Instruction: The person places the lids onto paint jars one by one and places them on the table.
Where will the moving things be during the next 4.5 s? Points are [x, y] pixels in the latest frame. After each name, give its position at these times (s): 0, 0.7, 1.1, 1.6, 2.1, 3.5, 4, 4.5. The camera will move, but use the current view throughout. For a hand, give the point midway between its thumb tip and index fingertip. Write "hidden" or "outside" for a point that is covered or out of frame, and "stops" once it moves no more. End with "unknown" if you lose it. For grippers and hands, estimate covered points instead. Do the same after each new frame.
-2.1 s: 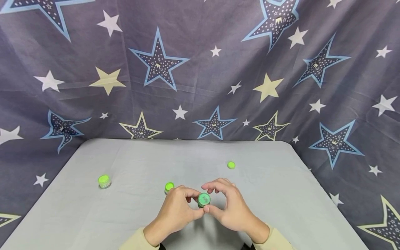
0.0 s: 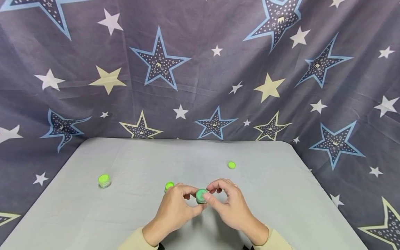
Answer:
dark green paint jar: [201, 199] [187, 188] [172, 184] [153, 182] [141, 186] [126, 196] stops
dark green lid: [202, 194] [187, 184] [172, 179] [152, 177] [140, 182] [125, 193] stops
left hand: [200, 199] [185, 190] [171, 185] [151, 181] [138, 185] [123, 197] [134, 191] [155, 188]
right hand: [201, 192] [205, 187] [209, 187] [214, 186] [220, 186] [231, 186] unknown

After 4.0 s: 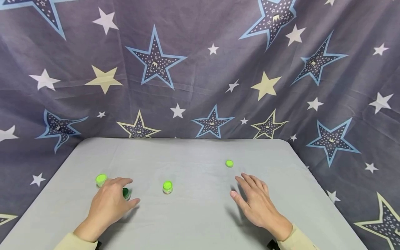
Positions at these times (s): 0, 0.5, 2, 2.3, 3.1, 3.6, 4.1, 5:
lime green paint jar: [168, 187] [168, 187] [168, 187] [168, 187] [169, 187] [176, 191] [178, 194] [178, 196]
left hand: [132, 190] [152, 187] [164, 187] [165, 188] [168, 189] [174, 194] [176, 197] [177, 200]

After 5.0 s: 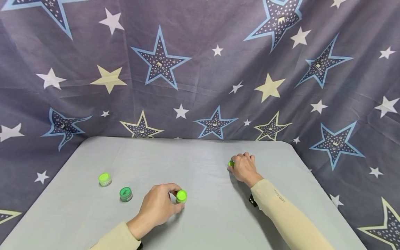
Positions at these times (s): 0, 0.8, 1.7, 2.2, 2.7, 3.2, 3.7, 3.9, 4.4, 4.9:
lime green paint jar: [181, 197] [183, 196] [187, 195] [189, 196] [189, 196] [192, 196] [194, 196] [196, 196] [198, 198] [200, 198]
lime green lid: [231, 164] [231, 165] [228, 167] [227, 170] [225, 173] [223, 176] [219, 180] [218, 181] [213, 185] [209, 189]
left hand: [179, 200] [181, 199] [185, 198] [187, 198] [188, 199] [190, 199] [192, 198] [194, 199] [196, 199] [198, 200]
right hand: [224, 163] [226, 168] [221, 168] [219, 171] [217, 172] [215, 175] [211, 179] [209, 180] [205, 185] [201, 189]

